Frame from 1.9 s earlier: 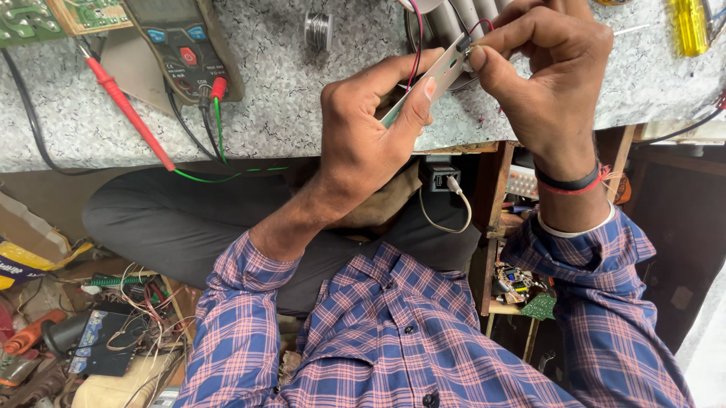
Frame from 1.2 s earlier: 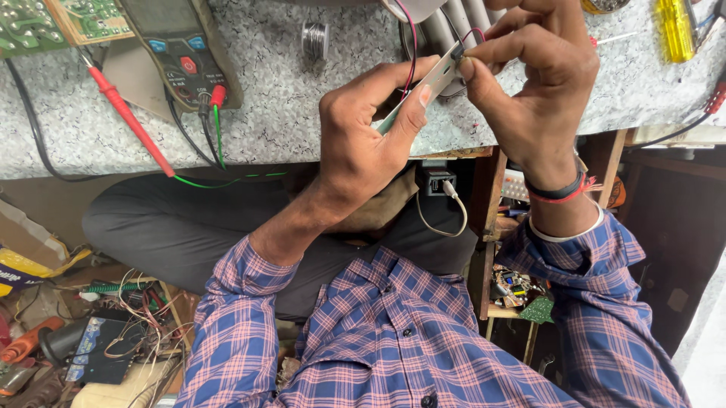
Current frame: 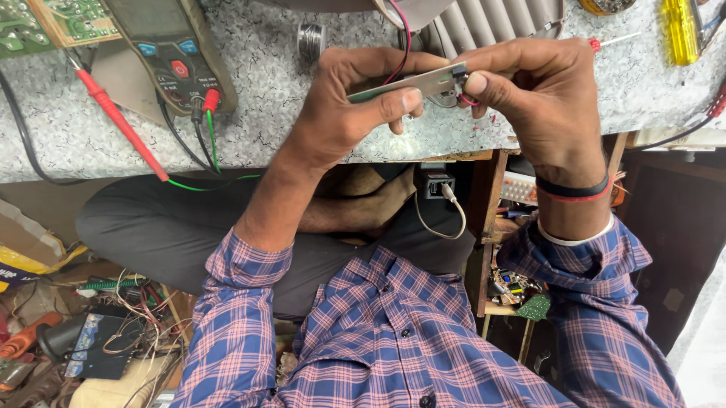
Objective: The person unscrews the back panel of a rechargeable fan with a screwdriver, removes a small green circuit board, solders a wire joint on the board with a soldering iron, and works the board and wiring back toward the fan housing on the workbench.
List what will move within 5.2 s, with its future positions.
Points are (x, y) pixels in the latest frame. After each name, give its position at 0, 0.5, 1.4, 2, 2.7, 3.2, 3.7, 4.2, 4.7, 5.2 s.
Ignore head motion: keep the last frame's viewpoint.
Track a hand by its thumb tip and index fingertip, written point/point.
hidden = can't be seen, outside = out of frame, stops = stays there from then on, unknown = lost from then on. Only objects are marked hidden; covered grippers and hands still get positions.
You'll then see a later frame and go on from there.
small green circuit board: (408, 83) (415, 77) (418, 81) (420, 82) (418, 79) (420, 80) (412, 79) (417, 54) (435, 62) (422, 52)
left hand: (417, 91)/(436, 67) (427, 85)/(445, 56) (429, 91)/(443, 47) (431, 90)/(446, 56) (431, 87)/(443, 62) (432, 86)/(445, 67) (426, 87)/(435, 72) (415, 79)/(393, 30) (436, 101)/(428, 95) (428, 95)/(438, 101)
right hand: (467, 80)/(463, 71) (470, 76)/(473, 68) (472, 84)/(477, 79) (479, 78)/(480, 78) (478, 64)/(479, 65) (472, 72)/(472, 68) (466, 73)/(466, 66) (477, 57)/(484, 52) (457, 84)/(474, 83) (444, 111)/(446, 104)

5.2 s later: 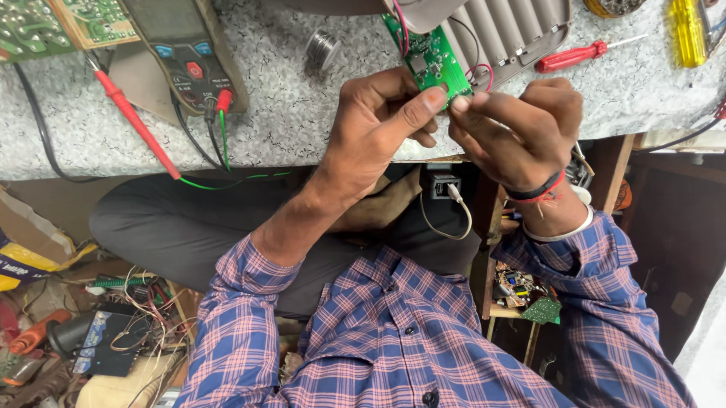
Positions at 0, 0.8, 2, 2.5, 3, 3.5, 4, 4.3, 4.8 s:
small green circuit board: (429, 54) (431, 64) (430, 87) (416, 103) (417, 106) (420, 108) (416, 106) (407, 106) (431, 152)
left hand: (435, 96)/(444, 103) (438, 118)/(450, 109) (445, 132)/(449, 135) (449, 145)/(449, 140) (449, 149)/(450, 144) (448, 154)/(448, 144) (444, 155)/(443, 142) (448, 149)/(446, 135) (456, 134)/(443, 113)
right hand: (450, 112)/(453, 105) (457, 118)/(466, 119) (475, 127)/(487, 114) (467, 141)/(489, 122) (467, 142)/(489, 125) (465, 144)/(489, 129) (460, 156)/(478, 139) (457, 149)/(472, 130) (462, 132)/(470, 119)

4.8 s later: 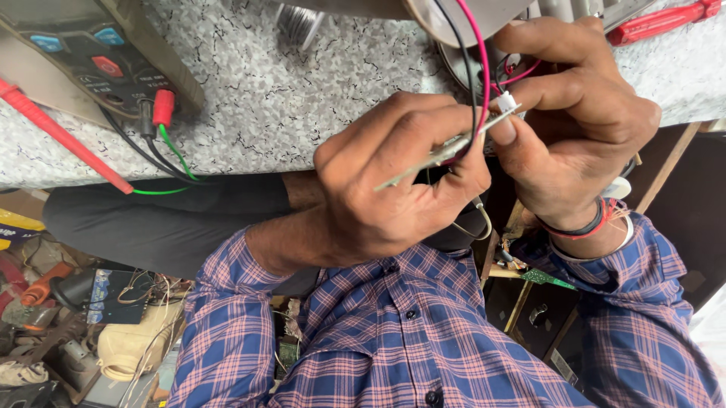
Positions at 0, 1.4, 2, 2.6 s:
small green circuit board: (449, 147) (455, 127) outside outside
red-handled screwdriver: (685, 15) (685, 15) (685, 15) outside
left hand: (484, 129)/(472, 108) (486, 122)/(472, 97) (424, 48)/(424, 42) outside
right hand: (490, 119)/(501, 97) (491, 105)/(509, 79) outside outside

